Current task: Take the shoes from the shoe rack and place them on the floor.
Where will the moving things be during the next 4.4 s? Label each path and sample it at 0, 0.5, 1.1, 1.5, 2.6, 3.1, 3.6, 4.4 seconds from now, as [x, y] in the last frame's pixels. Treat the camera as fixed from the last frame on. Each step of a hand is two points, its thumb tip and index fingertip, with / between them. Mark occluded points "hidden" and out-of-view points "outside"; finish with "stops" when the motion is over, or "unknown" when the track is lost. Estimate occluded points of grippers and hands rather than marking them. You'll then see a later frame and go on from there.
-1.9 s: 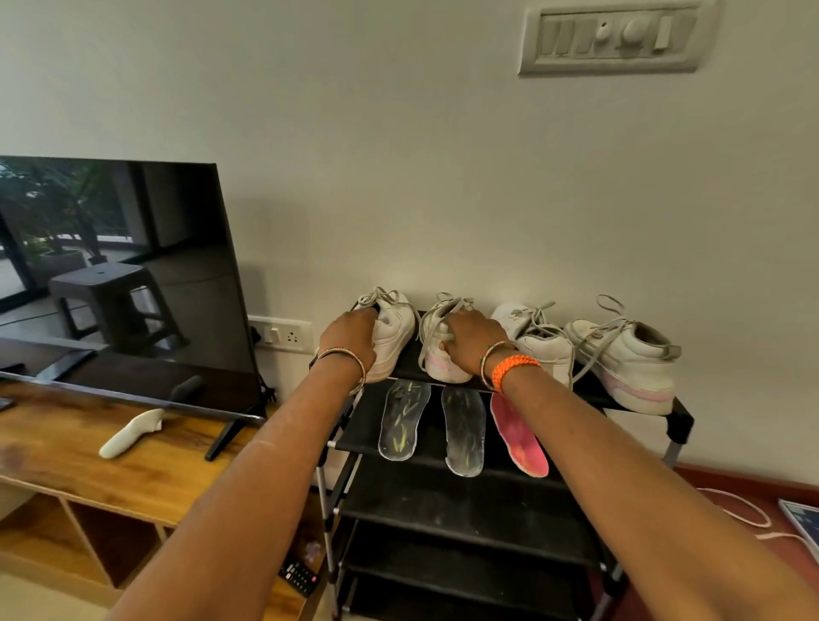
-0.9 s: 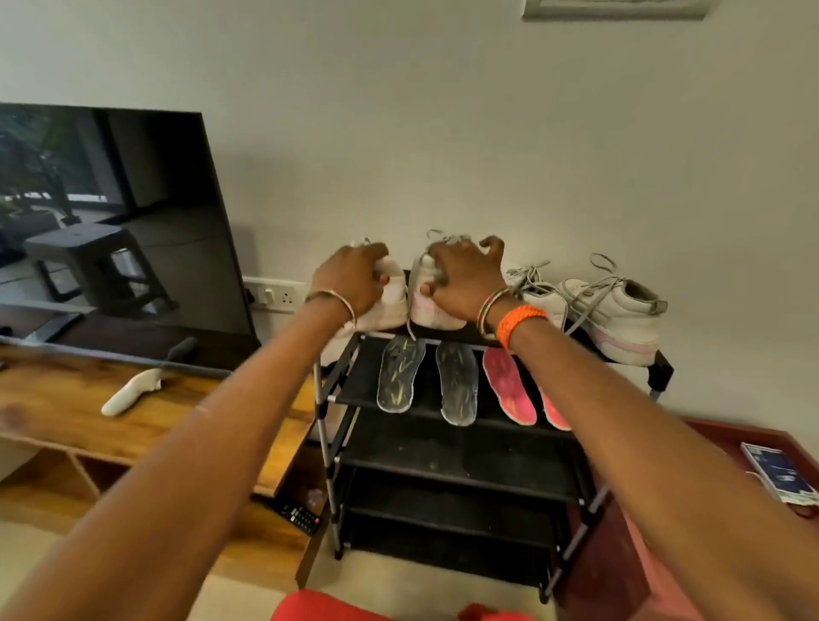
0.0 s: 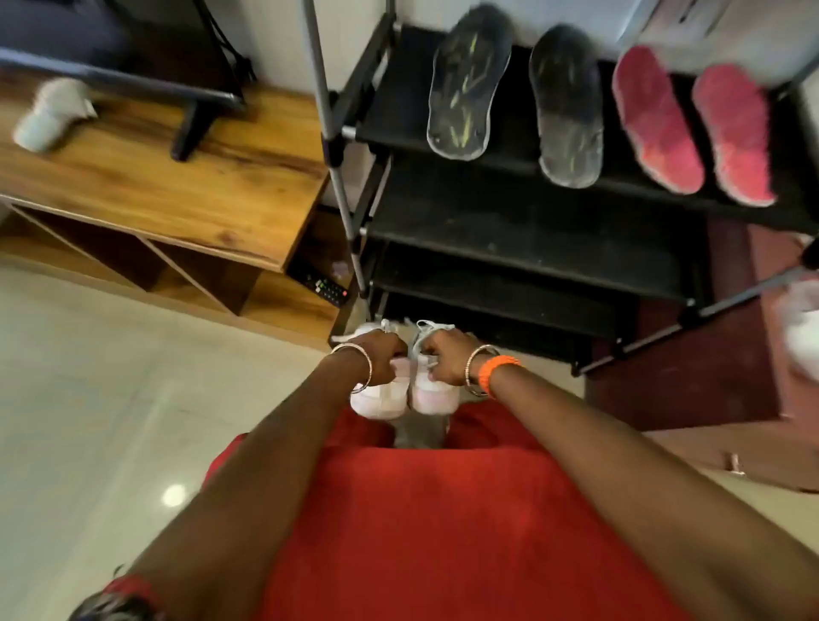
white low-top sneaker: [380, 382] [361, 353] [359, 367] stops
white and pink high-top sneaker: [434, 375] [403, 356] [402, 364] [408, 373] stops
white low-top sneaker: hidden hidden hidden hidden outside outside [742, 340] [455, 359]
white and pink high-top sneaker: hidden hidden hidden hidden outside outside outside [494, 378]
left hand: [393, 372]/[399, 360] [382, 394]/[379, 393] [368, 416]/[364, 412] [390, 343]/[400, 333] outside outside unknown
right hand: [426, 370]/[419, 358] [396, 414]/[399, 405] [404, 407]/[393, 400] [411, 352]/[402, 343] outside outside unknown

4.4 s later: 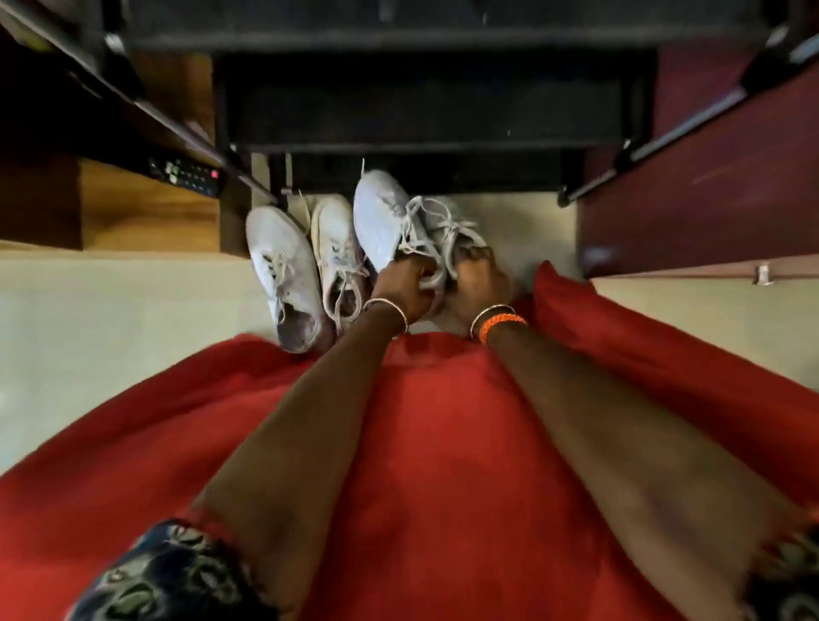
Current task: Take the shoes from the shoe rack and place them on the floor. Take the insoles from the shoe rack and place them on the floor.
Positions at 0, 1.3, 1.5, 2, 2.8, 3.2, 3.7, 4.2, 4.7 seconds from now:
black insole with yellow marks: outside outside outside outside hidden hidden [690, 296] [567, 239] [599, 244]
plain black insole: hidden hidden hidden hidden hidden hidden [627, 257] [576, 242] [574, 243]
left hand: [431, 287]/[429, 280] outside unknown
right hand: [439, 280]/[454, 245] outside unknown

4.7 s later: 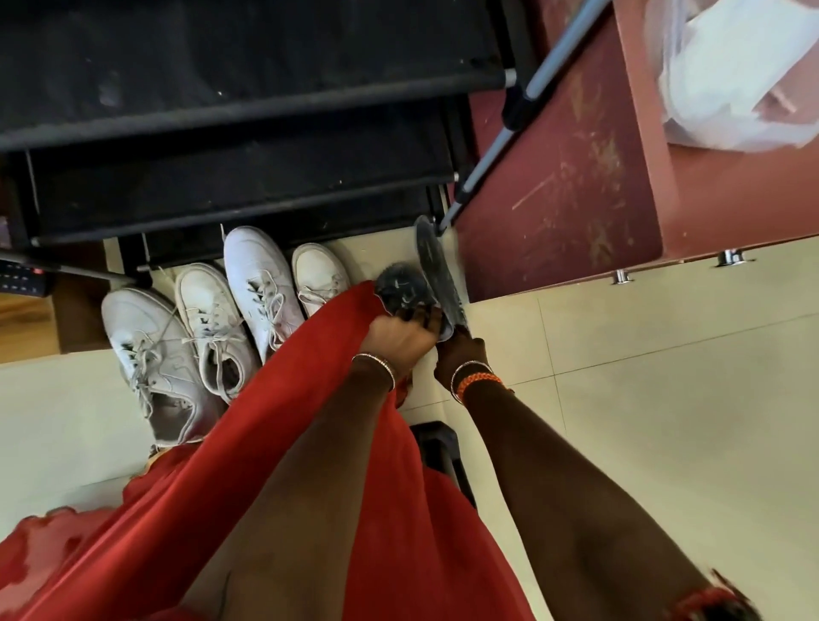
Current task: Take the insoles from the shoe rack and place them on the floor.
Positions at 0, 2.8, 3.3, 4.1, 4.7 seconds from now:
black insole with yellow marks: [404, 294] [396, 321] stops
plain black insole: [438, 275] [442, 301] stops
right hand: [440, 358]/[433, 326] [132, 352]/[190, 336] unknown

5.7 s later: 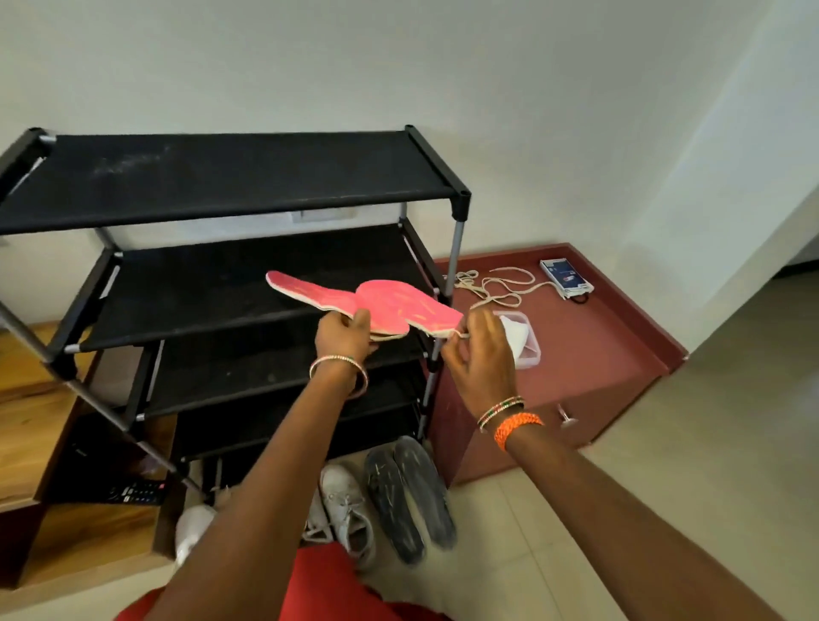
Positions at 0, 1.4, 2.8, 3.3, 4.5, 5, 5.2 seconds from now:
black insole with yellow marks: [394, 505] [394, 505] [394, 505] [394, 505] [385, 487] [384, 454] [387, 433]
pink insole: [326, 300] [471, 523] stops
pink insole: [409, 307] [502, 545] stops
left hand: [367, 310]/[367, 322] [461, 553]/[463, 531] [483, 492]/[484, 469] [409, 490]/[400, 470] [382, 495]/[373, 502] [368, 471]/[373, 469] [370, 446]/[372, 442]
right hand: [455, 334]/[461, 339] [510, 585]/[509, 583] [525, 516]/[521, 518] [443, 511]/[442, 512] [419, 496]/[426, 497] [403, 457]/[397, 461] [405, 434]/[402, 437]

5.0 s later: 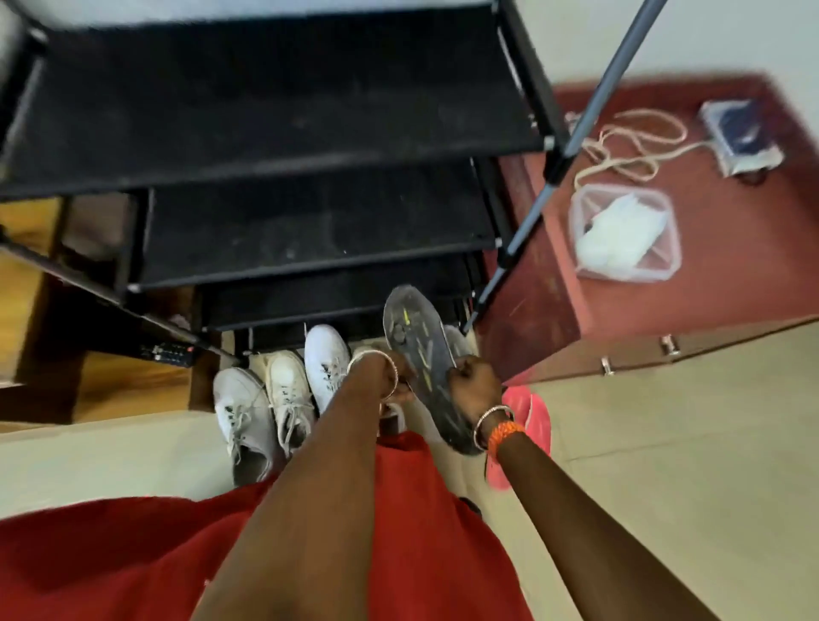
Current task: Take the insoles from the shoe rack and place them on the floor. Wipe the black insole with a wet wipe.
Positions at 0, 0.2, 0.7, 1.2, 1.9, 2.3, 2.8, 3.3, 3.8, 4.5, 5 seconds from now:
black insole with yellow marks: [429, 365] [439, 355] [334, 306] [233, 280] [217, 217] [233, 169] [256, 158] [289, 139] [291, 147] stops
left hand: [407, 377]/[413, 378] [414, 366]/[417, 365] [302, 344]/[310, 336] [172, 362]/[179, 331] [185, 313]/[192, 278] [233, 263]/[230, 239] [270, 223]/[255, 209] [296, 188]/[264, 162] [520, 196]/[555, 157] [608, 265]/[614, 239] [584, 272]/[596, 248]
right hand: [452, 373]/[444, 376] [463, 357]/[459, 365] [338, 374]/[330, 361] [215, 378]/[239, 353] [306, 275]/[284, 302] [460, 300]/[429, 302] [455, 265]/[428, 266] [624, 237]/[615, 235] [630, 232]/[628, 229] [622, 239]/[633, 231] [634, 262]/[627, 256]

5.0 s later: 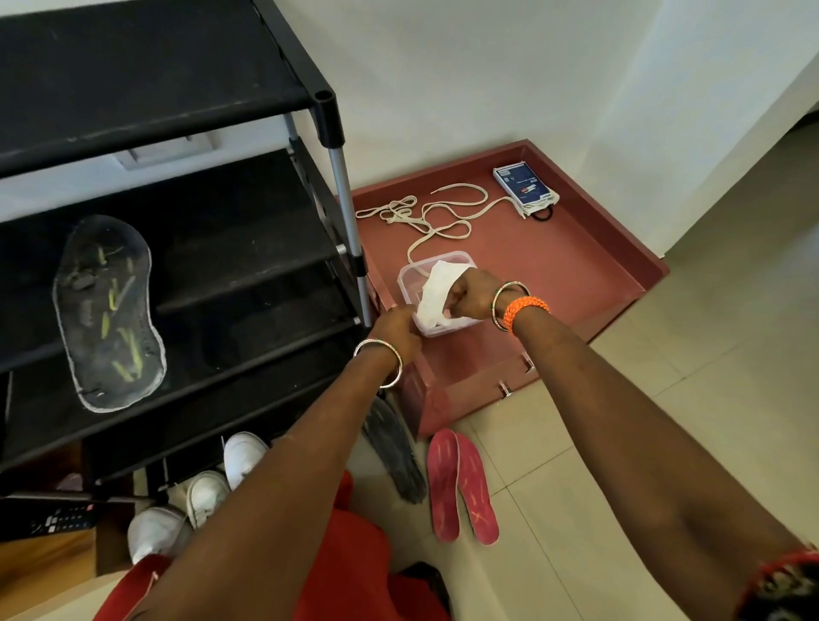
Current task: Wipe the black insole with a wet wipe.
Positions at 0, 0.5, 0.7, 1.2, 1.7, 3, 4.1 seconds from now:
white wet wipe: [440, 289] [440, 290] [442, 290] [446, 288] [445, 286] [446, 290] [478, 255]
left hand: [407, 337]/[418, 311] [409, 338]/[424, 310] [406, 340]/[423, 309] [426, 342]/[440, 310] [428, 345]/[426, 327] [425, 342]/[421, 302] [433, 297]/[441, 289]
right hand: [452, 314]/[449, 309] [452, 312]/[449, 307] [456, 297]/[448, 302] [460, 300]/[456, 303] [477, 258]/[471, 258] [440, 289]/[444, 297] [499, 219]/[497, 235]

